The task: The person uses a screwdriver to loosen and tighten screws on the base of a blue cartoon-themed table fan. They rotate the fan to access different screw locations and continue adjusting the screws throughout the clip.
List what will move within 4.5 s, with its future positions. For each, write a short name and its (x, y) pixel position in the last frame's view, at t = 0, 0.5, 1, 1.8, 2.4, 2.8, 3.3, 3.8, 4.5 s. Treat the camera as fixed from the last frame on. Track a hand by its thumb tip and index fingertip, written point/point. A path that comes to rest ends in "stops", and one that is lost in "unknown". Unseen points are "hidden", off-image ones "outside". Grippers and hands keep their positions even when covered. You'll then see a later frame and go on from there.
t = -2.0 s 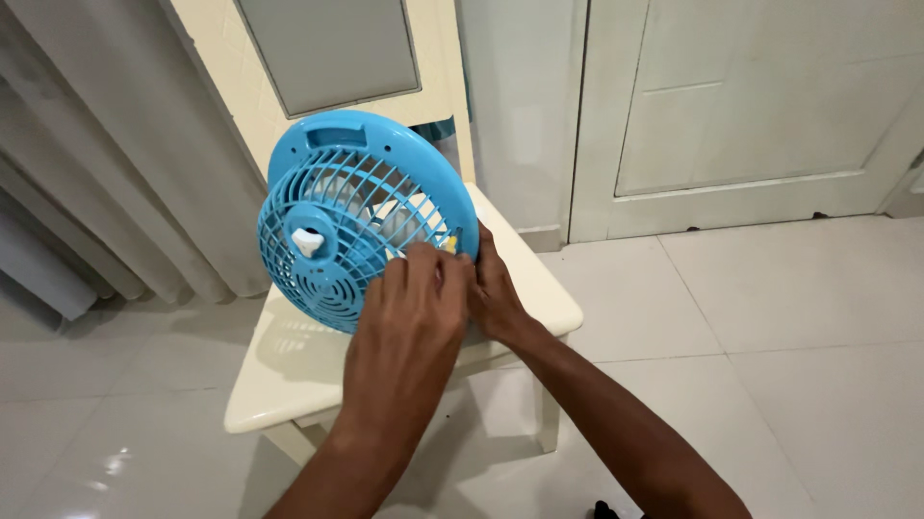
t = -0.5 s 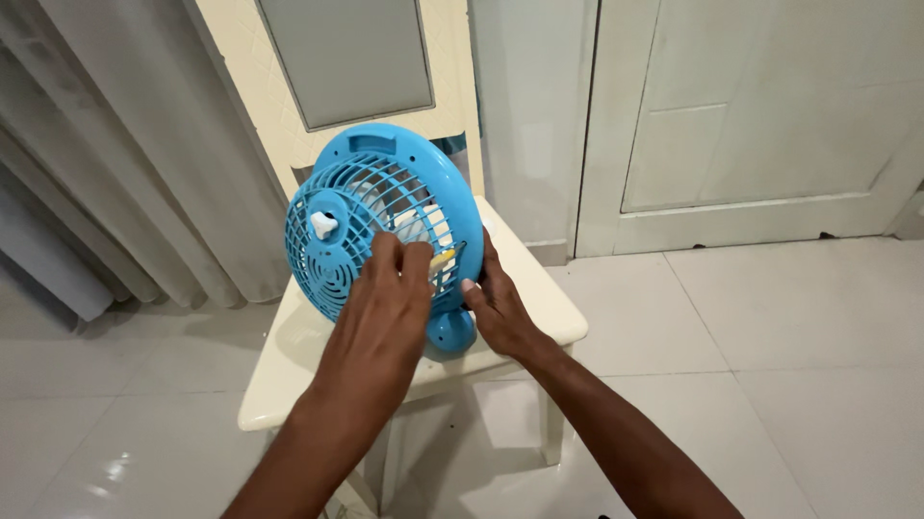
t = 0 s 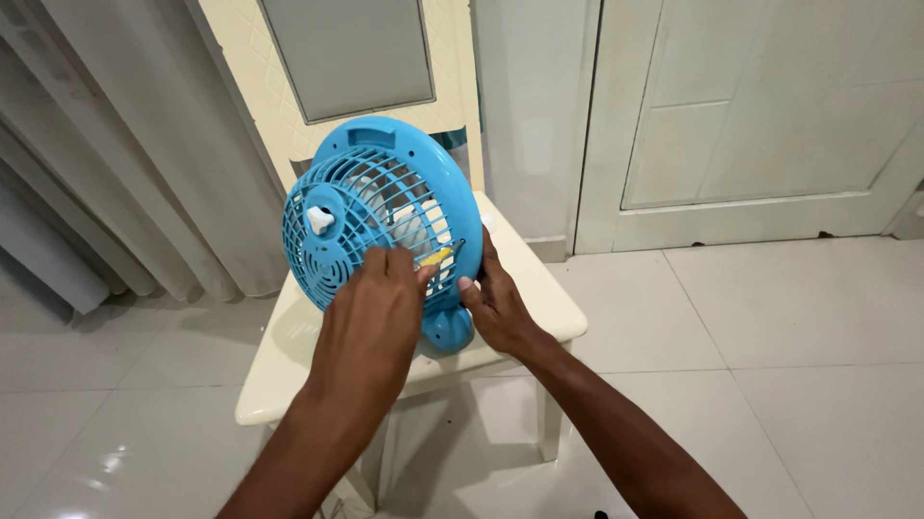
left hand: (431, 278)/(407, 278) (435, 274)/(409, 282) (434, 279)/(412, 281) (445, 270)/(411, 280) (434, 268)/(405, 271) (406, 294)/(427, 256) (437, 274)/(414, 259) (432, 266)/(405, 270) (420, 289)/(426, 258)

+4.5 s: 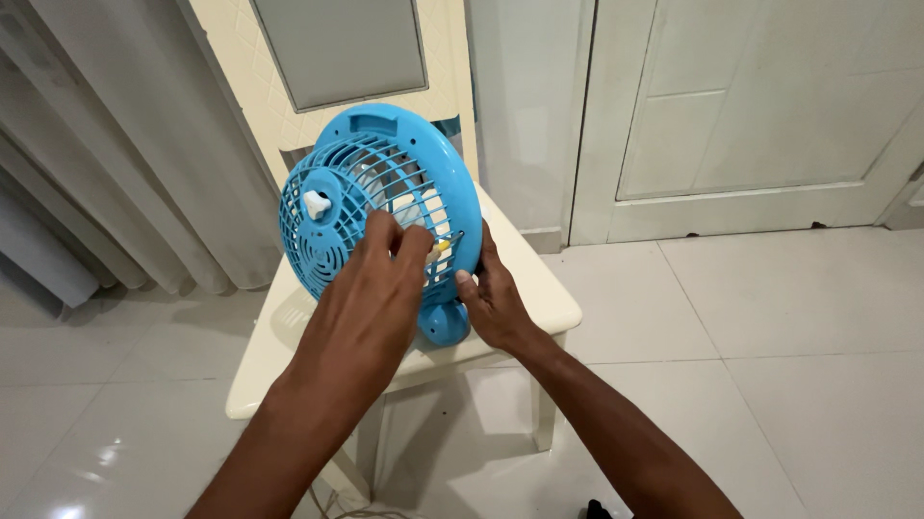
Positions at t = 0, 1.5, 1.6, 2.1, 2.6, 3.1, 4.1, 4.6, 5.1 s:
small yellow screwdriver: (437, 249) (437, 251) (438, 252) (450, 245) (440, 248) (444, 243) (428, 251) (430, 260) (422, 267)
left hand: (412, 284)/(418, 252) (417, 280)/(419, 249) (425, 275)/(417, 258) (416, 282)/(425, 252) (404, 280)/(417, 249) (435, 269)/(422, 253) (429, 271)/(404, 277) (430, 283)/(409, 280) (422, 289)/(402, 302)

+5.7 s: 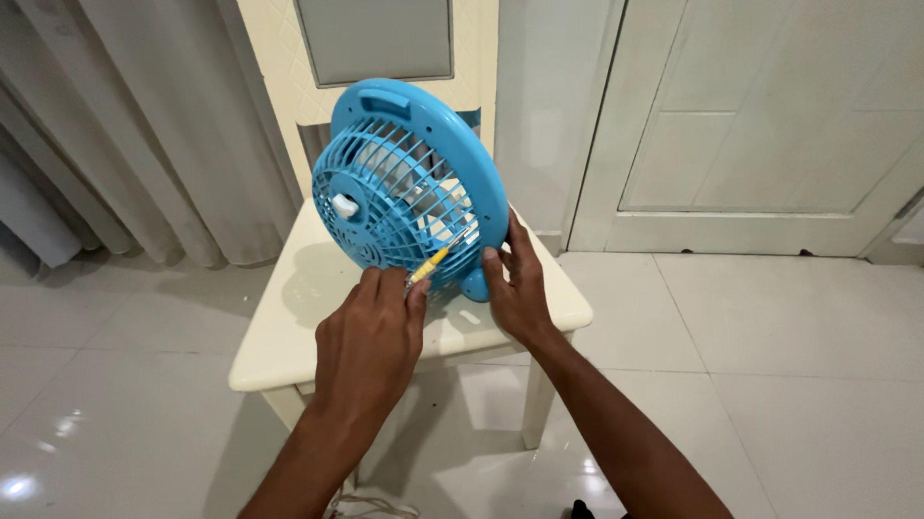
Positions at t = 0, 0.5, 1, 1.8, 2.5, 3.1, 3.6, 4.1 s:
small yellow screwdriver: (429, 265) (413, 265) (391, 241) (374, 164) (378, 157) (383, 147) stops
left hand: (423, 287)/(406, 292) (408, 287)/(391, 285) (384, 258)/(368, 258) (364, 191)/(349, 190) (371, 182)/(354, 179) (354, 201)/(361, 153) (382, 156)/(369, 163) (364, 181)/(356, 170)
right hand: (485, 251)/(505, 205) (488, 221)/(506, 177) (518, 188)/(498, 162) (464, 106)/(439, 99) (460, 111)/(442, 98) (452, 116)/(440, 97) stops

